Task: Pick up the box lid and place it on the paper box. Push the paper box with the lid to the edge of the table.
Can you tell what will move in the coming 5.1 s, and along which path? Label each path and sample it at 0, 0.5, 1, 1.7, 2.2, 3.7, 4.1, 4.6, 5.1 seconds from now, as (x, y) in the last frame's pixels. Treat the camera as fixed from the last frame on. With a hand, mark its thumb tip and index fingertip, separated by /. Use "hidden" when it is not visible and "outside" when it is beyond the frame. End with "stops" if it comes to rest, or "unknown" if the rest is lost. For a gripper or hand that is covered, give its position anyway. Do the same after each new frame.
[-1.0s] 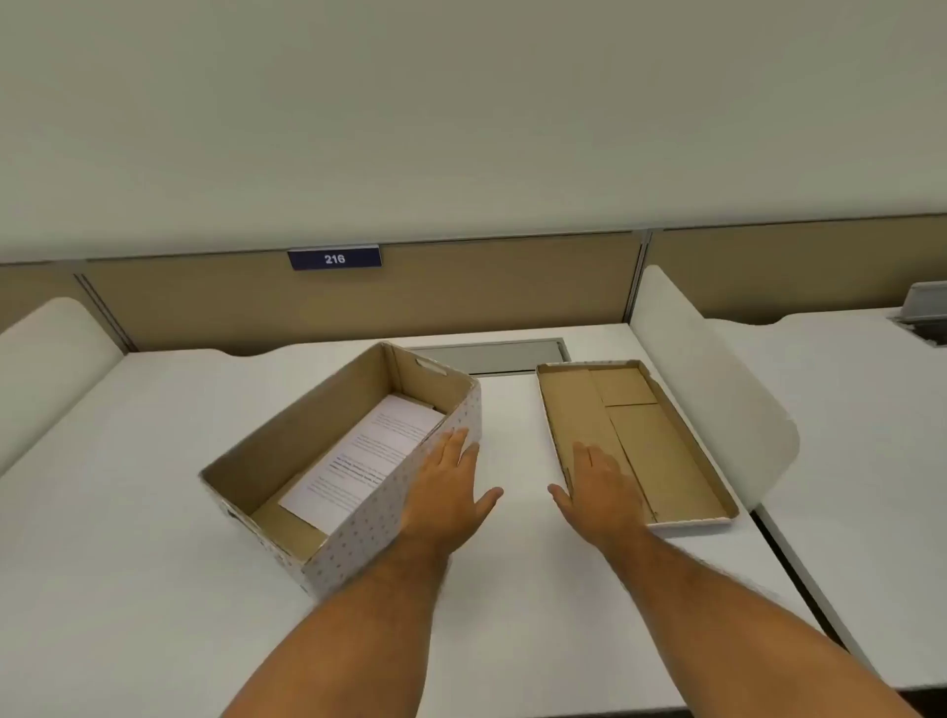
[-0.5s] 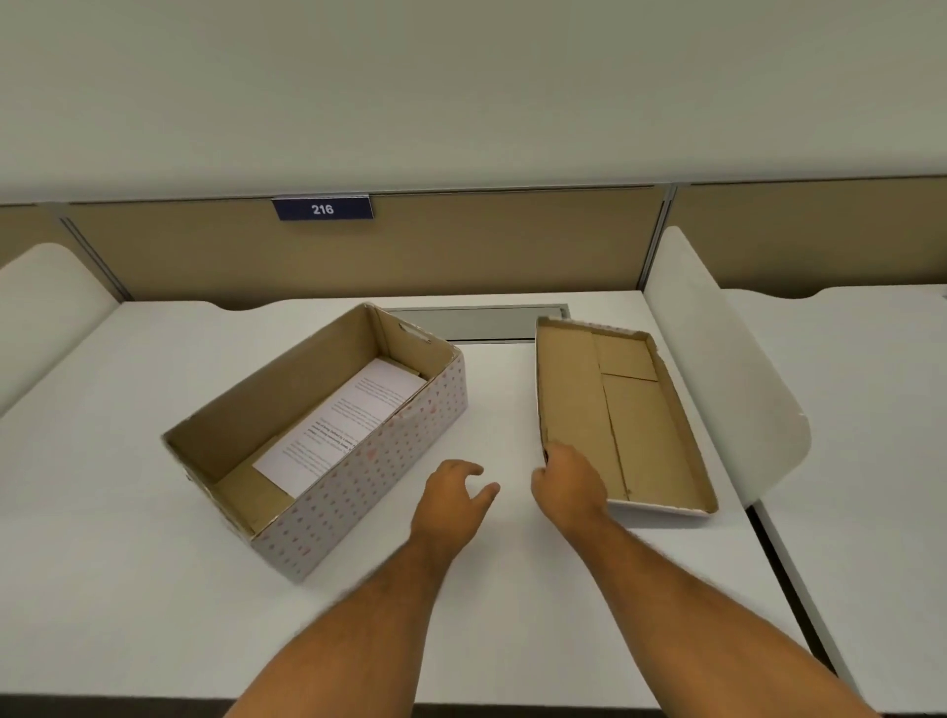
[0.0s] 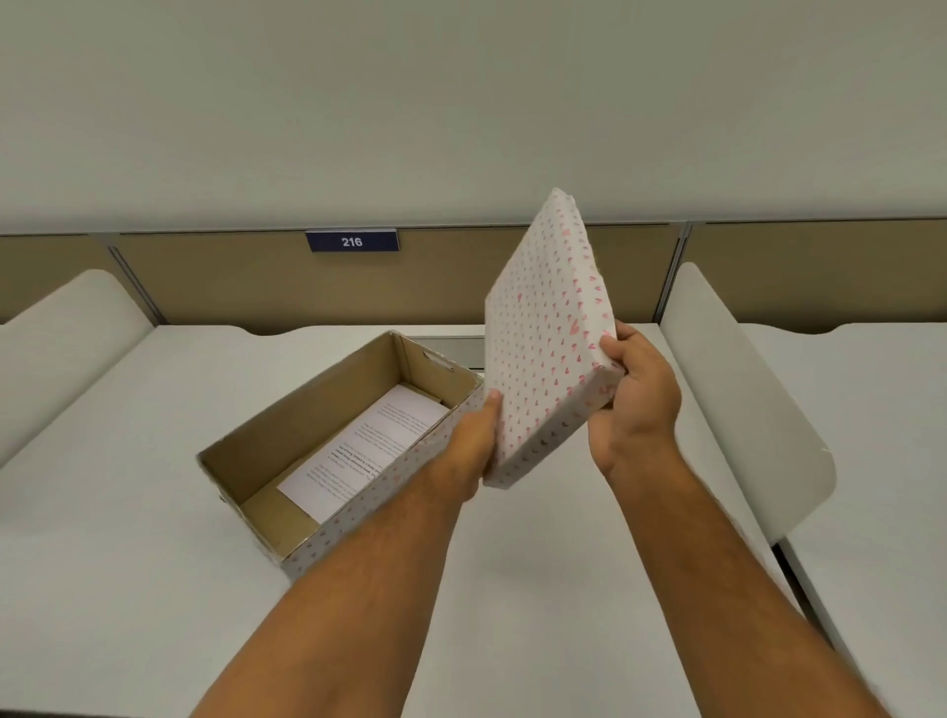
white box lid with pink hearts: (547, 340) (394, 363) (320, 422) (322, 435) (339, 434) (341, 442) (191, 377) (84, 344) (51, 332)
heart-patterned cardboard box: (340, 450) (340, 450) (340, 450) (340, 450) (340, 450) (341, 472) (209, 405) (110, 384) (88, 372)
left hand: (500, 391)/(516, 418) (327, 353)/(318, 359) (283, 393)/(273, 381) (288, 420)/(280, 405) (328, 398)/(328, 367) (319, 401)/(316, 370) (167, 357)/(160, 332) (75, 334)/(62, 328) (72, 352)/(65, 340)
right hand: (603, 339)/(592, 323) (389, 432)/(399, 442) (291, 494)/(313, 522) (289, 512)/(376, 477) (362, 432)/(422, 409) (357, 438)/(418, 406) (203, 379)/(264, 345) (122, 349)/(151, 324) (76, 380)/(125, 354)

